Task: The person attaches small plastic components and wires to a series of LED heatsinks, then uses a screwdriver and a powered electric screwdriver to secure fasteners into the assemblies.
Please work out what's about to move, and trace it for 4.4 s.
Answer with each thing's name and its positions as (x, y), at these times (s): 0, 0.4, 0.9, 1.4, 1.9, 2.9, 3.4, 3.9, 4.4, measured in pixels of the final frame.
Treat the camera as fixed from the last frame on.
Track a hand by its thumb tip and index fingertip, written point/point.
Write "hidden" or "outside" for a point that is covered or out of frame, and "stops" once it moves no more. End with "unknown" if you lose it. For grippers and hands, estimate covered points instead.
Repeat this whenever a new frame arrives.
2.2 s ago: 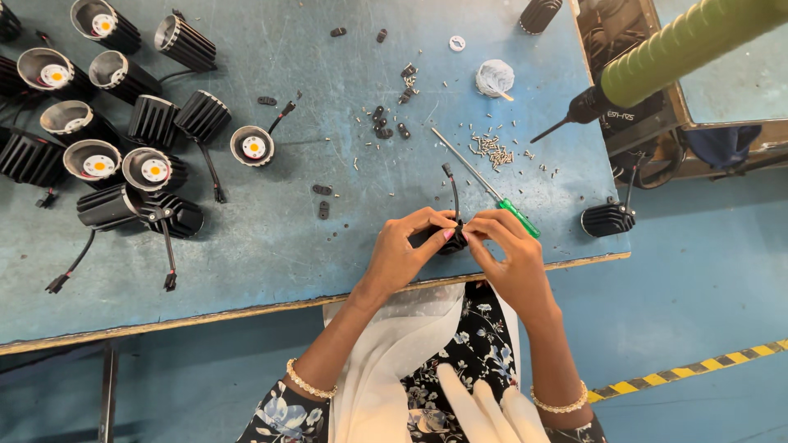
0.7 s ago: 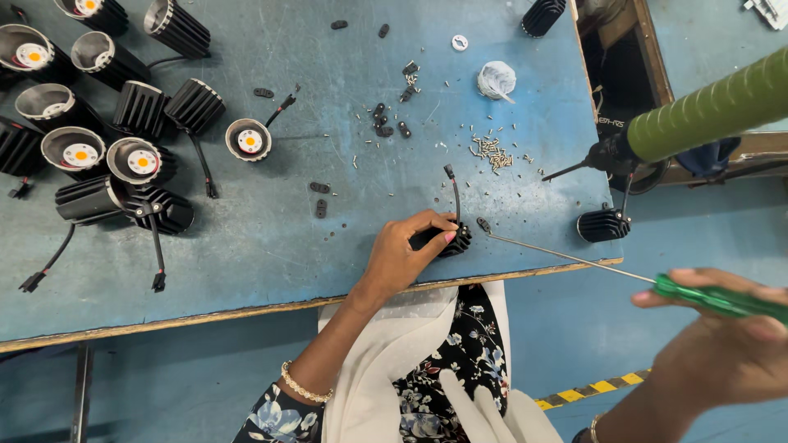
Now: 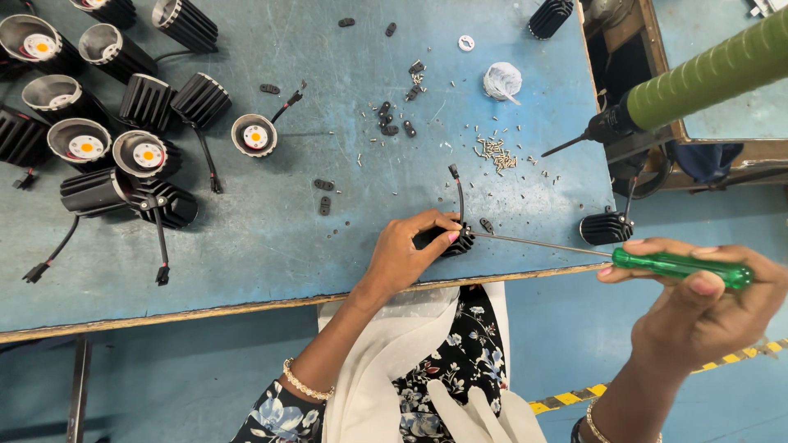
green-handled screwdriver: (613, 257) (608, 255) (601, 244) (556, 203) (554, 203) (483, 240) (511, 220) (537, 201) (562, 184)
black finned LED heatsink with wire: (456, 240) (455, 240) (454, 239) (455, 238) (448, 232) (452, 224) (446, 200) (453, 208) (462, 219)
left hand: (454, 236)/(454, 228) (452, 236)/(452, 228) (451, 234)/(451, 227) (452, 232)/(451, 225) (455, 231)/(454, 219) (453, 220)/(454, 215) (454, 207)/(456, 201) (437, 208)/(441, 194) (462, 214)/(459, 206)
right hand: (706, 288)/(706, 262) (697, 279)/(699, 255) (671, 244)/(692, 228) (584, 200)/(590, 166) (483, 187)/(494, 166) (377, 185)/(385, 159) unknown

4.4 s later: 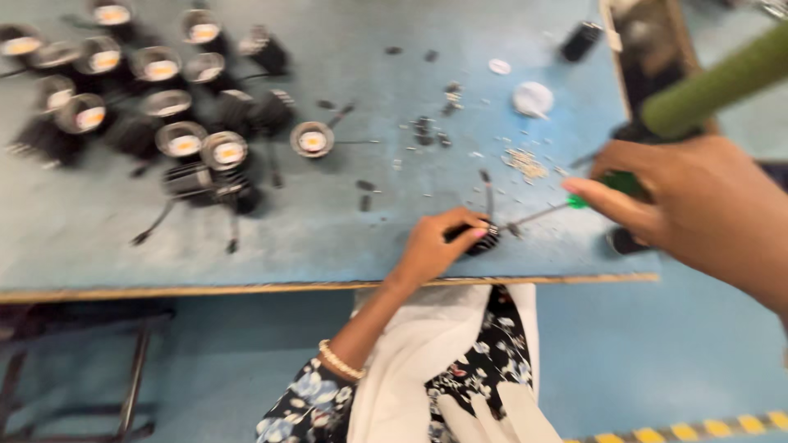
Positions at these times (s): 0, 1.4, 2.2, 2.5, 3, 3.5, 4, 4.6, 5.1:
right hand: (581, 200)/(607, 184) (603, 219)/(598, 176) (591, 190)/(617, 168) (583, 186)/(603, 145) (596, 209)/(610, 193) (595, 188)/(609, 182) (602, 189)/(614, 164) (605, 193)/(619, 181) (595, 219)/(596, 171)

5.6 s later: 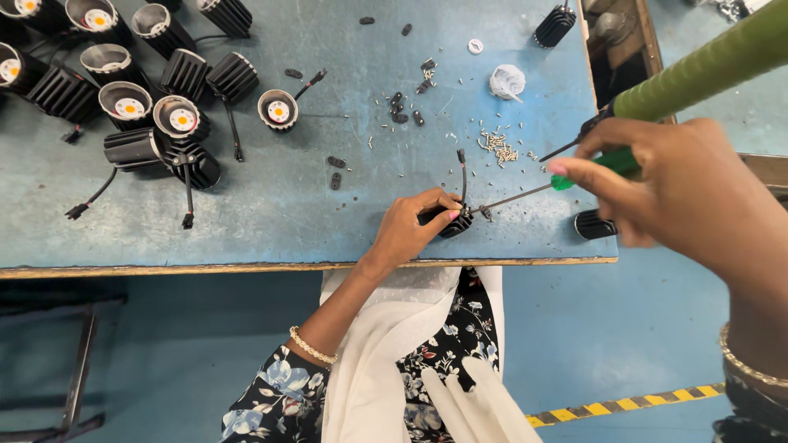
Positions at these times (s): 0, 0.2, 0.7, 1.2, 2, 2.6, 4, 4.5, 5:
green-handled screwdriver: (555, 185) (561, 181) (553, 184) (559, 180) (554, 177) (571, 188) (538, 183) (528, 176) (533, 175)
left hand: (454, 212)/(451, 209) (455, 213)/(452, 211) (454, 214)/(451, 213) (454, 217)/(450, 212) (450, 216)/(448, 212) (446, 214)/(451, 209) (455, 240)/(448, 215) (454, 239)/(450, 214) (460, 237)/(452, 211)
right hand: (564, 180)/(585, 171) (578, 187)/(589, 143) (564, 181)/(584, 146) (572, 172)/(600, 161) (562, 163)/(591, 156) (594, 173)/(602, 171) (546, 173)/(567, 164) (528, 169)/(559, 152) (551, 180)/(552, 150)

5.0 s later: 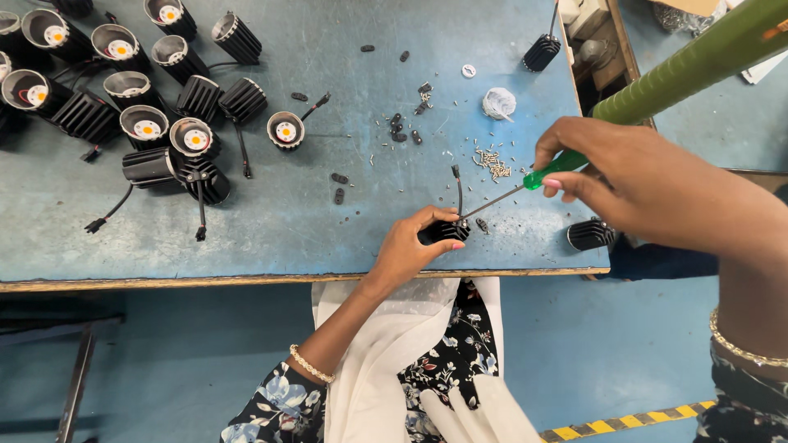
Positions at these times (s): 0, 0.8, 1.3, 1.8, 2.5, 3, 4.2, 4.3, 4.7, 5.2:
green-handled screwdriver: (527, 183) (517, 181) (529, 182) (529, 190) (529, 190) (538, 193) (561, 190) (561, 189) (561, 190) (613, 217)
black finned LED heatsink with wire: (447, 231) (445, 229) (446, 229) (448, 230) (447, 228) (446, 228) (452, 229) (452, 229) (446, 228) (465, 228)
left hand: (460, 246)/(452, 222) (461, 244)/(451, 221) (456, 236)/(452, 218) (458, 237)/(456, 217) (453, 228)/(453, 214) (457, 246)/(452, 210) (454, 222)/(453, 213) (454, 223)/(452, 213) (451, 250)/(458, 200) (467, 245)/(480, 197)
right hand: (543, 187)/(543, 160) (528, 176)/(540, 155) (539, 187)/(541, 148) (535, 186)/(548, 163) (534, 189)/(552, 161) (549, 189)/(578, 178) (585, 184)/(593, 167) (586, 182)/(591, 167) (595, 184)/(600, 170) (670, 216)/(666, 204)

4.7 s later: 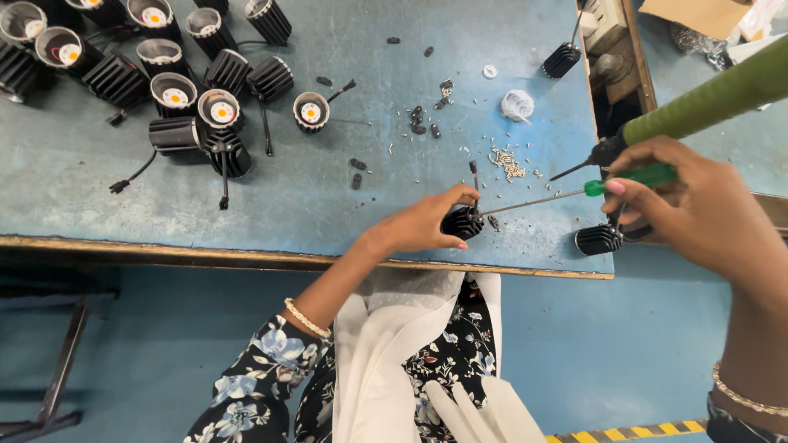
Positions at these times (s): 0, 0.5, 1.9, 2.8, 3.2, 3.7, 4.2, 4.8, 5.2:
green-handled screwdriver: (581, 192) (624, 224) (620, 229) (495, 225) (493, 223) (499, 226) (505, 226) (508, 221) (507, 215)
black finned LED heatsink with wire: (462, 224) (482, 224) (468, 231) stops
left hand: (465, 246)/(475, 198) (482, 242)/(499, 194) (476, 250)/(471, 214) (474, 250)/(470, 211) (473, 249)/(467, 211) stops
right hand: (615, 187)/(620, 174) (682, 225)/(677, 214) (677, 243)/(687, 236) (481, 227)/(482, 222) (480, 231)/(483, 223) (480, 238)/(482, 224) stops

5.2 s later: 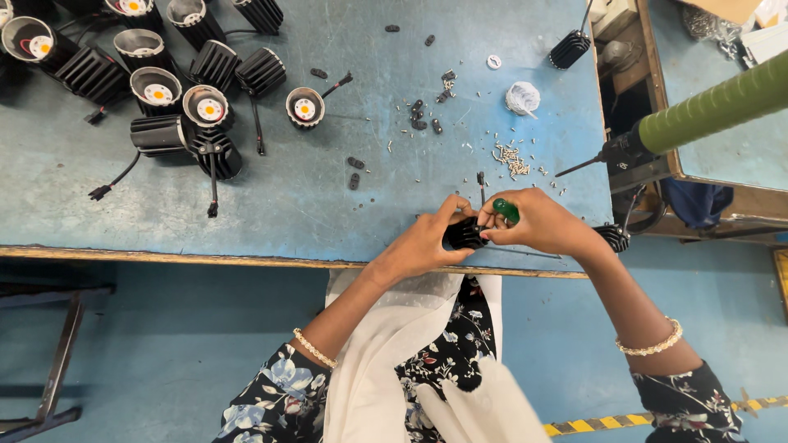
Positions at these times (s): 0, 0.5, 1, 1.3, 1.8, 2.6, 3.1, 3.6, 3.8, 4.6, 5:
green-handled screwdriver: (508, 214) (508, 218) (518, 224) (571, 264) (600, 306) (587, 313) (582, 311) (558, 268) (541, 264) (512, 241) (510, 241)
black finned LED heatsink with wire: (464, 234) (465, 236) (468, 243) (498, 280) (510, 304) (494, 286) (491, 285) (467, 234) (454, 230) (445, 233) (443, 233)
small black plastic wire clamp: hidden hidden hidden hidden (545, 303) (533, 310) (530, 310) (522, 245) (510, 241) (483, 228) (482, 228)
left hand: (471, 253)/(465, 213) (470, 252)/(466, 212) (477, 260)/(467, 212) (514, 318)/(493, 231) (528, 344)/(508, 264) (496, 312)/(491, 276) (490, 315)/(462, 270) (468, 247)/(480, 221) (459, 247)/(469, 218) (446, 220)/(452, 214) (443, 219)/(446, 216)
right hand: (486, 239)/(485, 224) (488, 242)/(487, 227) (493, 243)/(485, 226) (535, 280)/(533, 259) (546, 306)/(557, 288) (531, 322)/(548, 306) (536, 321)/(547, 304) (529, 253)/(534, 248) (514, 247)/(518, 246) (489, 228)/(491, 229) (487, 230)/(489, 228)

